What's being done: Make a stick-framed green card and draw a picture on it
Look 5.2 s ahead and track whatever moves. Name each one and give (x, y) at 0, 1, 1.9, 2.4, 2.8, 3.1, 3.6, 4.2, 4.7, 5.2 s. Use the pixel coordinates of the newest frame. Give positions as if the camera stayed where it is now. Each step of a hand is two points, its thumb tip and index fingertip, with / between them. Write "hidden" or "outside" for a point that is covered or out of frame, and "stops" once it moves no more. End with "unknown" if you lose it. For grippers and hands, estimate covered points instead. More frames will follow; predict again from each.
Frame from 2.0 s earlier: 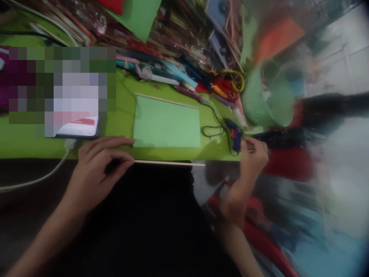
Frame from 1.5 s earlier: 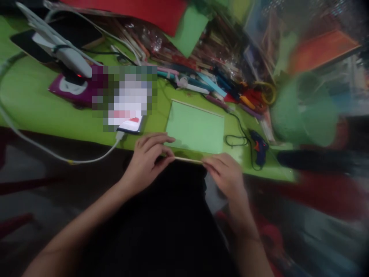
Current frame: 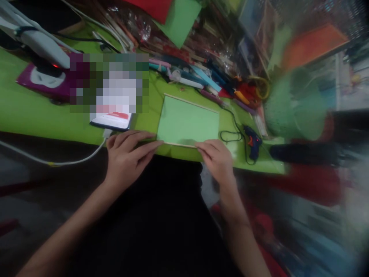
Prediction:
light green card: (188, 122) (188, 122) (188, 122) (188, 122) (191, 125) (194, 128) stops
long thin wooden stick: (184, 145) (188, 145) (188, 145) (192, 147) (189, 144) (199, 145) (210, 140) (213, 135) stops
left hand: (152, 148)/(162, 143) (152, 149)/(160, 141) (153, 148)/(160, 142) (168, 131)/(175, 116) (183, 117)/(185, 106) (171, 125)/(175, 113) (170, 147)/(168, 136) (199, 106)/(201, 100) (200, 88)/(203, 81) (209, 93)/(213, 61)
right hand: (200, 148)/(193, 146) (221, 154)/(216, 147) (217, 157)/(214, 147) (219, 154)/(217, 146) (224, 139)/(223, 127) (227, 138)/(225, 127) (213, 140)/(213, 127) (232, 80)/(226, 71) (229, 64)/(228, 63) (266, 85)/(258, 88)

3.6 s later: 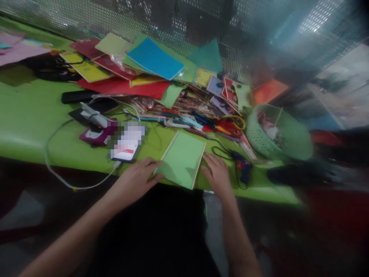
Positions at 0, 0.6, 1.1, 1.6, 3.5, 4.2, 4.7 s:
thin wooden stick: hidden hidden hidden (221, 121) (211, 129) (209, 130) (214, 125)
thin wooden stick: hidden hidden hidden (220, 118) (211, 128) (203, 122) (186, 115)
left hand: (162, 173)/(162, 165) (180, 140)/(183, 136) (181, 128)/(184, 124) (185, 131)/(185, 114) (110, 200)/(123, 177) (184, 132)/(183, 137) (188, 116)/(191, 105)
right hand: (202, 166)/(202, 156) (208, 121)/(203, 115) (206, 111)/(205, 111) (219, 122)/(218, 124) (229, 114)/(222, 117) (223, 114)/(216, 114) (219, 114)/(211, 114)

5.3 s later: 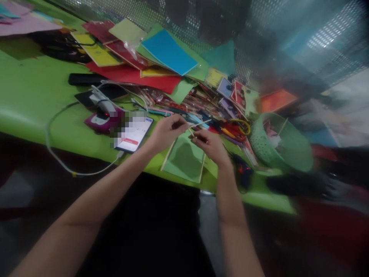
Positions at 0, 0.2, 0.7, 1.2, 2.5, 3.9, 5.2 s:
thin wooden stick: (194, 135) (194, 134) (210, 136) (206, 137) (185, 178) (204, 170) (204, 129)
thin wooden stick: (195, 125) (194, 126) (193, 126) (190, 112) (190, 121) stops
orange-handled cutters: hidden hidden (227, 132) (227, 132) (227, 132) (227, 132) (236, 125)
left hand: (189, 126)/(186, 128) (184, 120)/(181, 124) (182, 130)/(182, 130) (184, 113)/(184, 111) (161, 170)/(167, 168) (202, 167)/(204, 168) (199, 130)/(199, 134)
right hand: (191, 140)/(189, 139) (198, 143)/(198, 140) (215, 148)/(215, 148) (215, 148)/(214, 148) (197, 182)/(196, 183) (209, 173)/(207, 174) (235, 129)/(232, 128)

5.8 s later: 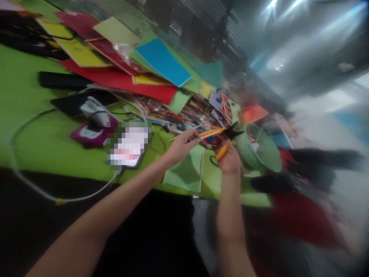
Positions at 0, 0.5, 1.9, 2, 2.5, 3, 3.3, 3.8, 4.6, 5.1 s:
orange-handled cutters: (225, 136) (220, 143) (201, 145) stops
left hand: (200, 139)/(200, 141) (200, 138)/(199, 139) (196, 141)/(196, 143) (196, 141)/(196, 143) (197, 141)/(195, 143) (197, 142)/(195, 144) (197, 142)/(195, 143) (197, 143)/(195, 144) (196, 142)/(193, 146) (197, 142)/(196, 144)
right hand: (227, 138)/(222, 138) (214, 143)/(209, 131) (195, 146)/(193, 143) (195, 145)/(194, 144) (197, 144)/(197, 144) (196, 147)/(194, 145) stops

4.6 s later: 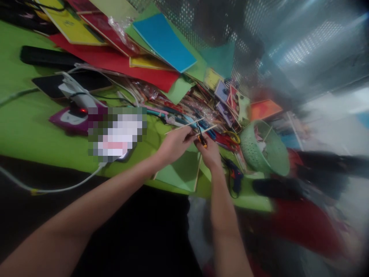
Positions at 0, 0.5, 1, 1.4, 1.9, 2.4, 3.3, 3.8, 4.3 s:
thin wooden stick: (198, 134) (199, 135) (199, 134) (199, 134) (193, 134) (192, 135) (193, 155) (192, 158) (192, 160)
orange-handled cutters: (202, 138) (202, 139) (202, 139) (202, 139) (206, 139) (212, 125) (214, 133) stops
left hand: (194, 137)/(190, 142) (195, 137)/(193, 140) (195, 137)/(194, 139) (195, 137)/(193, 141) (195, 135)/(192, 139) (190, 137)/(196, 136) (190, 140)/(195, 138) (189, 141)/(195, 136) (195, 144)/(201, 140)
right hand: (194, 140)/(195, 142) (193, 143)/(192, 141) (193, 141)/(192, 141) (195, 141)/(193, 142) (198, 139)/(201, 143) (205, 126)/(215, 122) (204, 160)/(203, 161) (205, 167)/(204, 168) (202, 167)/(201, 167)

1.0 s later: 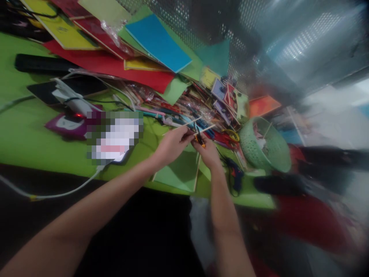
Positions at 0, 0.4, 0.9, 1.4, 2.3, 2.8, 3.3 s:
thin wooden stick: (196, 134) (196, 134) (190, 134) (189, 134) (191, 155) (191, 158) (190, 159)
orange-handled cutters: (199, 138) (199, 138) (204, 138) (210, 124) (212, 131) stops
left hand: (192, 137)/(191, 138) (192, 137)/(191, 141) (192, 134)/(189, 139) (188, 137)/(193, 135) (188, 139)/(193, 137) (187, 141)/(193, 136) (194, 143)/(199, 139)
right hand: (190, 141)/(190, 141) (192, 141)/(191, 141) (196, 138)/(199, 142) (203, 125)/(212, 120) (202, 159)/(202, 161) (204, 166)/(204, 167) (201, 166)/(200, 166)

